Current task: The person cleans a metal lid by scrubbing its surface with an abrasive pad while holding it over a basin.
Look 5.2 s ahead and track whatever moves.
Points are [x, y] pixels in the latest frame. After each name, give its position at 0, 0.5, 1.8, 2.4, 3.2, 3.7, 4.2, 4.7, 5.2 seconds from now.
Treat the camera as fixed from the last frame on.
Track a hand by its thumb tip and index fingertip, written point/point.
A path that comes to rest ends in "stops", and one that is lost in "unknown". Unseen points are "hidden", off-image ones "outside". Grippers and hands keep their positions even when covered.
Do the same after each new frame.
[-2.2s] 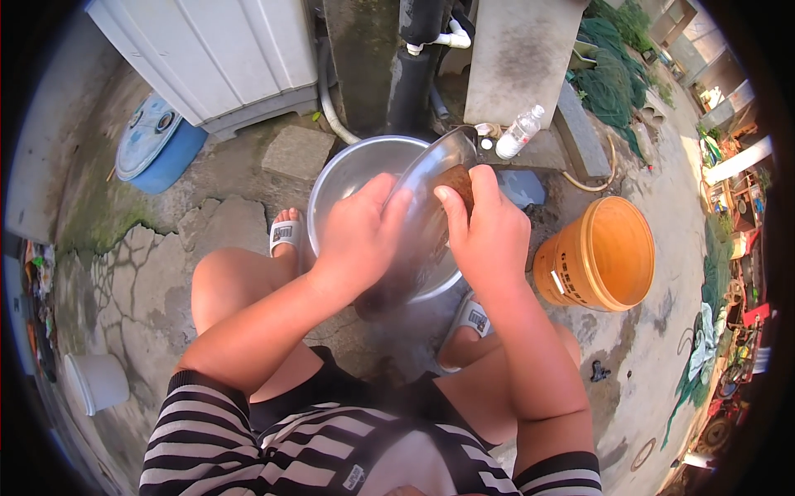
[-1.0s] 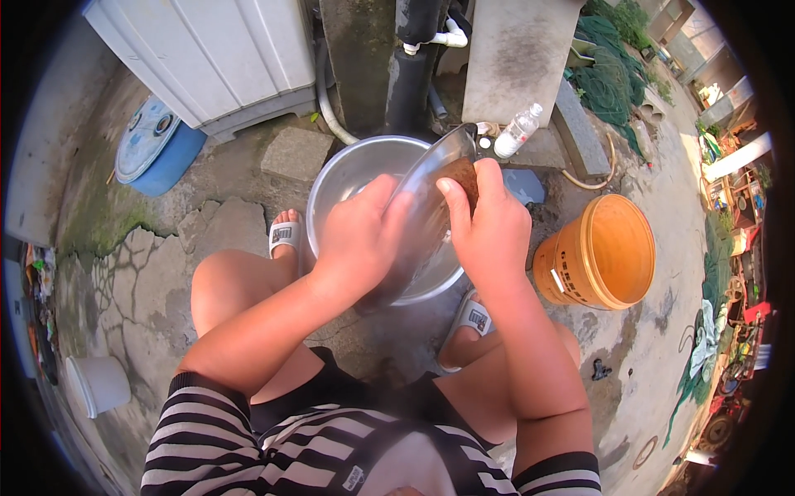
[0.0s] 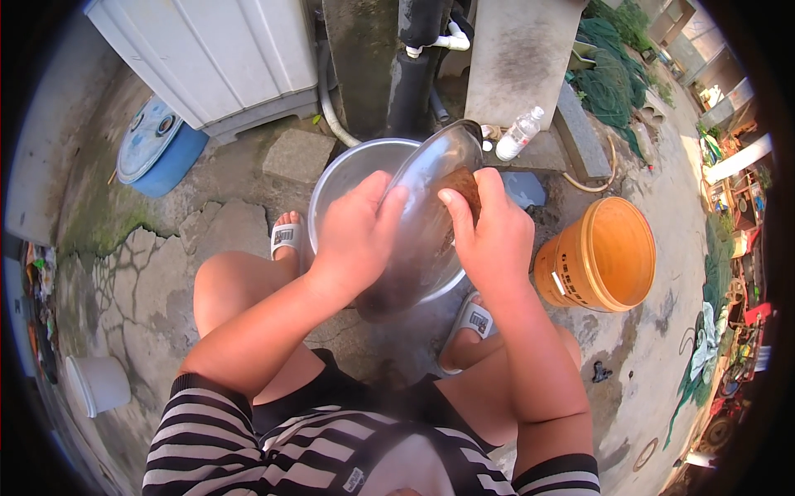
brown abrasive pad: [461, 187] [453, 184] [462, 181] [454, 184] [451, 183] [465, 178] [464, 176] [460, 180] [475, 172]
right hand: [444, 192]/[472, 189] [438, 194]/[467, 193] [442, 190]/[471, 183] [439, 193]/[466, 190] [440, 194]/[468, 188] [448, 187]/[475, 177] [446, 188]/[473, 181] [442, 190]/[468, 185] [458, 178]/[478, 177]

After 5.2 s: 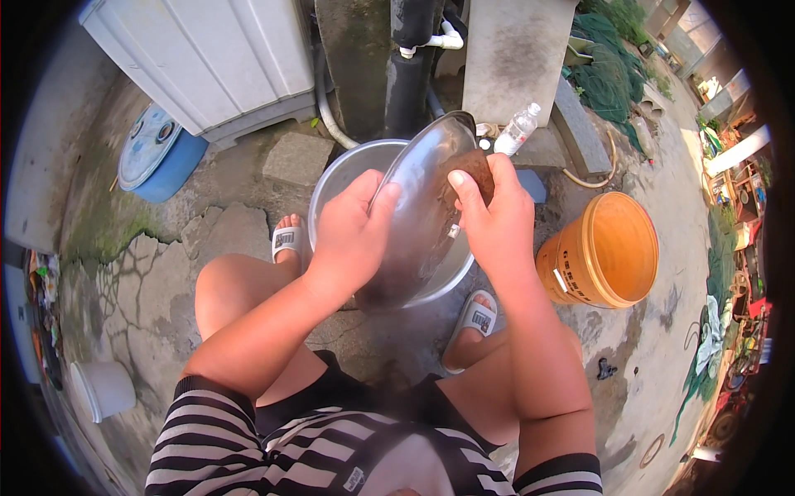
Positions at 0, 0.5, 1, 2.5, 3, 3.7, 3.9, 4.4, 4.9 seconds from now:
round metal lid: [417, 212] [419, 203] [431, 214] [422, 198] [424, 193] [420, 196] [420, 199] [422, 203] [423, 206]
brown abrasive pad: [470, 171] [469, 180] [466, 175] [464, 178] [470, 177] [456, 181] [456, 182] [455, 181] [462, 175]
left hand: [394, 186]/[390, 197] [351, 164]/[376, 158] [361, 170]/[387, 161] [361, 171]/[381, 171] [364, 171]/[384, 172] [362, 169]/[381, 175] [363, 170]/[382, 176] [360, 168]/[381, 171] [360, 169]/[382, 167]
right hand: [452, 177]/[473, 176] [457, 189]/[474, 179] [452, 186]/[473, 175] [448, 184]/[467, 189] [451, 183]/[466, 179] [442, 186]/[460, 187] [443, 186]/[461, 182] [445, 188]/[467, 178] [452, 186]/[475, 178]

